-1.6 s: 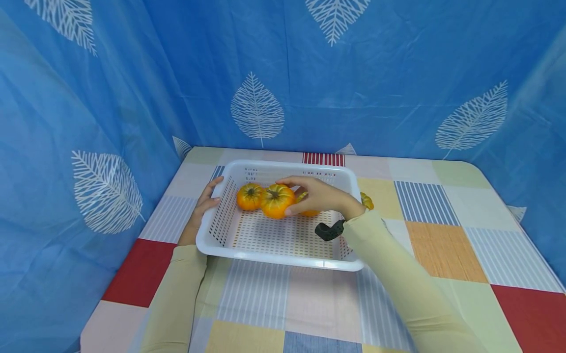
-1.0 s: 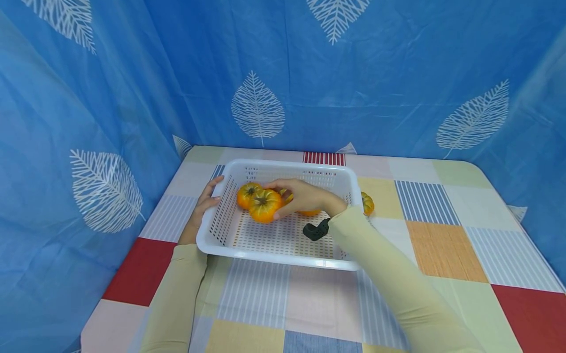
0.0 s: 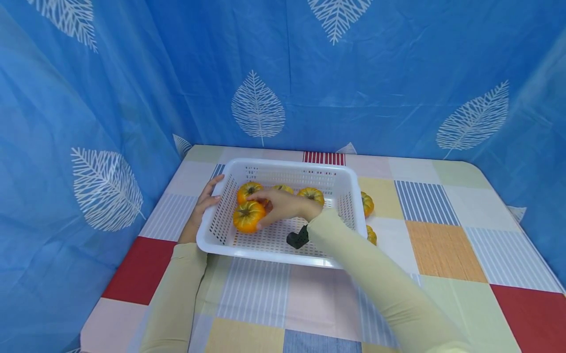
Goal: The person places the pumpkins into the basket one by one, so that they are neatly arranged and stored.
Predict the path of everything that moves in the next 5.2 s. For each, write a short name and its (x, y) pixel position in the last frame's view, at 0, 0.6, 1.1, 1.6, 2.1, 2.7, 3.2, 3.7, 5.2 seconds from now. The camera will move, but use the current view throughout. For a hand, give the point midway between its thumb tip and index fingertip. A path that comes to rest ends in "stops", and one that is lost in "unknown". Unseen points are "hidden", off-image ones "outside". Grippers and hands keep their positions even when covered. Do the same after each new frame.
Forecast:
small orange pumpkin: (249, 218) (246, 225) (241, 230) stops
right hand: (253, 214) (250, 221) (249, 224) (250, 225) (254, 221) (254, 210) (261, 195) (275, 178) (352, 187)

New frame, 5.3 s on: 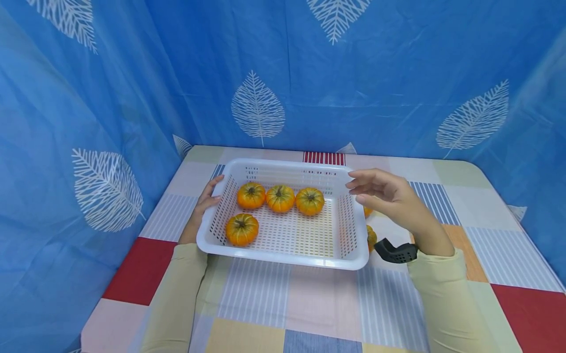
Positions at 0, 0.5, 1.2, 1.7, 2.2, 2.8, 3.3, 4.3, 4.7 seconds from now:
small orange pumpkin: (371, 237) (371, 237) (371, 237) (371, 237) (371, 237) (372, 237) (372, 236) (378, 231) (382, 227)
right hand: (355, 188) (366, 195) (379, 208) (373, 221) (368, 226) (364, 235) (364, 235) (380, 229) (386, 224)

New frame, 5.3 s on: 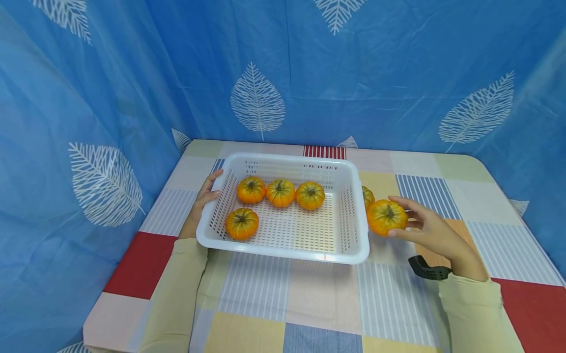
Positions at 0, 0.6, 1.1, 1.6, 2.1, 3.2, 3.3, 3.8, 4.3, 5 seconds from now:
small orange pumpkin: (386, 219) (388, 217) (386, 215) (375, 211) (361, 206) (328, 202) (324, 202) (310, 204) (298, 206) (287, 211)
right hand: (393, 216) (395, 214) (393, 212) (381, 209) (365, 203) (330, 198) (326, 199) (311, 200) (300, 203) (287, 207)

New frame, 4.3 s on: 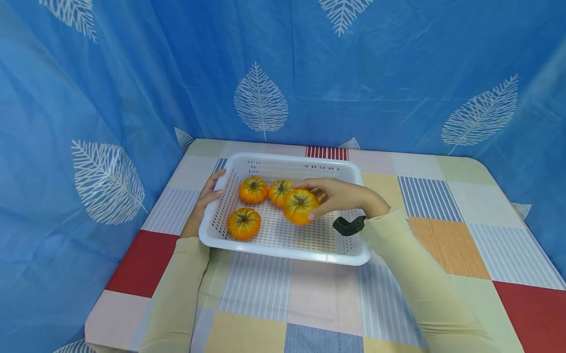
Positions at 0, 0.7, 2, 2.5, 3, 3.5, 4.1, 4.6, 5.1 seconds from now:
small orange pumpkin: (301, 207) (289, 212) (280, 224) stops
right hand: (302, 203) (289, 208) (282, 220) (279, 221) (279, 221) (281, 213) (284, 202) (288, 186) (296, 174)

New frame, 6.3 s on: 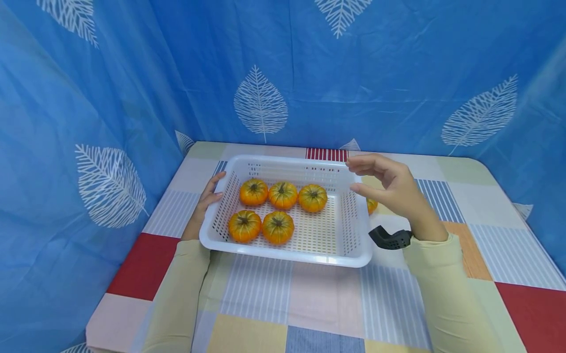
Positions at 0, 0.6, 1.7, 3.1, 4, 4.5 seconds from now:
right hand: (354, 176) (381, 176) (381, 189) (370, 200) (373, 201) (376, 197)

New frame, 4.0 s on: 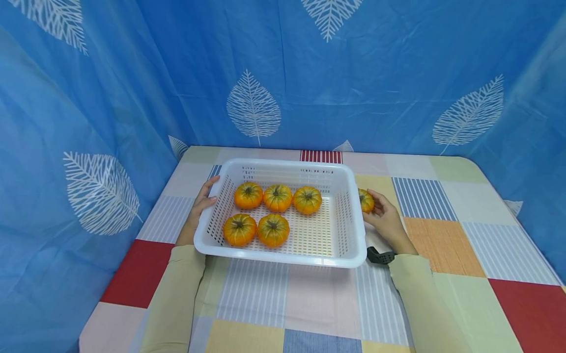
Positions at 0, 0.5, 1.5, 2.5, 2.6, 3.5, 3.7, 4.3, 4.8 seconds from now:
small orange pumpkin: (365, 201) (367, 198) (375, 191) (377, 183) (375, 184) (351, 196) (344, 201) (332, 211) (325, 218)
right hand: (367, 202) (370, 198) (384, 189) (385, 181) (383, 181) (360, 197) (352, 202) (338, 212) (331, 218)

